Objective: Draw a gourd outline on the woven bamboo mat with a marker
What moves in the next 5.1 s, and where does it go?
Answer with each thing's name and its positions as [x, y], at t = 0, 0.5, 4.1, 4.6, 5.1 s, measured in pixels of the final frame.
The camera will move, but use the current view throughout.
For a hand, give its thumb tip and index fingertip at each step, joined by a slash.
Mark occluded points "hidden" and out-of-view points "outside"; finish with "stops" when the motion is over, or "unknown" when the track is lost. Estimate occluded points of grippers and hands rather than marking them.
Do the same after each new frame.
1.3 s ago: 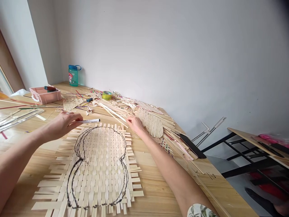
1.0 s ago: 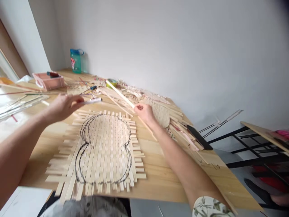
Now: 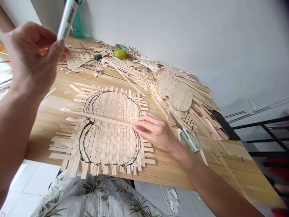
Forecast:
white marker with black end: [82, 47] [74, 26] [89, 36] [103, 83] [122, 99]
long flat bamboo strip: [99, 118] [102, 118] [102, 123] [103, 125] [106, 124]

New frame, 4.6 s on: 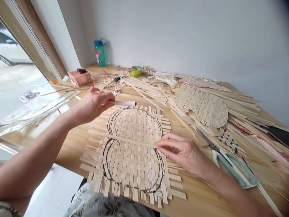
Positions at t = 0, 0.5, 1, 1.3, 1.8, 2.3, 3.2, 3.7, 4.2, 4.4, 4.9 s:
white marker with black end: [123, 103] [140, 117] [210, 132] [202, 133] [191, 147] stops
long flat bamboo strip: [123, 139] [125, 139] [131, 143] [131, 143] [127, 140] [123, 139] stops
left hand: [113, 101]/[111, 103] [128, 113]/[128, 115] [183, 126]/[188, 114] [120, 120]/[121, 120] [104, 131]/[108, 136] [107, 133]/[108, 137] [109, 135]/[108, 136] [112, 134]/[105, 138] [107, 134]/[108, 138] [105, 136]/[110, 139] [106, 137]/[111, 138]
right hand: [159, 145]/[155, 148] [159, 146]/[157, 143] [217, 134]/[204, 126] [214, 145]/[198, 138] [188, 154]/[185, 145] [160, 145]/[154, 143] [156, 145]/[150, 146] stops

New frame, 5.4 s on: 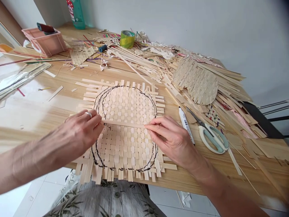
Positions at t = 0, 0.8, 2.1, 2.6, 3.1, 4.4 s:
left hand: [96, 129]/[100, 131] [96, 143]/[128, 126] [98, 128]/[106, 120] [97, 127]/[104, 120] [95, 126]/[104, 119] [93, 127]/[109, 114]
right hand: [152, 128]/[144, 128] [159, 128]/[152, 125] [147, 135]/[146, 129] stops

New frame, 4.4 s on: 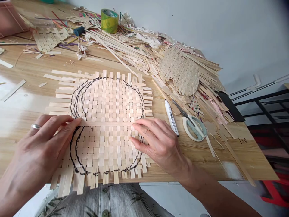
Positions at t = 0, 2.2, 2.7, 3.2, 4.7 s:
woven bamboo mat with gourd outline: [107, 126] [106, 128] [106, 126] [106, 124] [102, 122]
long flat bamboo strip: [91, 124] [123, 123] [132, 121] [130, 115] [74, 139]
left hand: [69, 131]/[86, 115] [76, 115]/[119, 121] [89, 125]/[129, 120] [105, 128]/[129, 122] [111, 123]/[132, 120]
right hand: [133, 132]/[132, 128] [127, 158]/[131, 127] [137, 148]/[131, 125] [145, 138]/[131, 120] [171, 116]/[164, 106]

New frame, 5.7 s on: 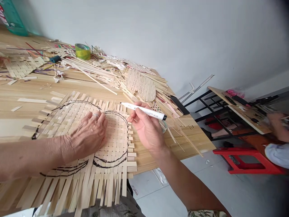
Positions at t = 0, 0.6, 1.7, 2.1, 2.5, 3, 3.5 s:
white marker with black end: [144, 111] [123, 119] [121, 121] [120, 120] stops
long flat bamboo strip: [89, 168] [92, 158] [92, 157] [92, 153] stops
left hand: [104, 131]/[101, 127] [97, 131]/[103, 121] [100, 139]/[104, 118] [102, 138]/[104, 119] stops
right hand: [135, 109]/[135, 107] [116, 116]/[120, 117] [113, 121]/[117, 121] [112, 119]/[116, 120] stops

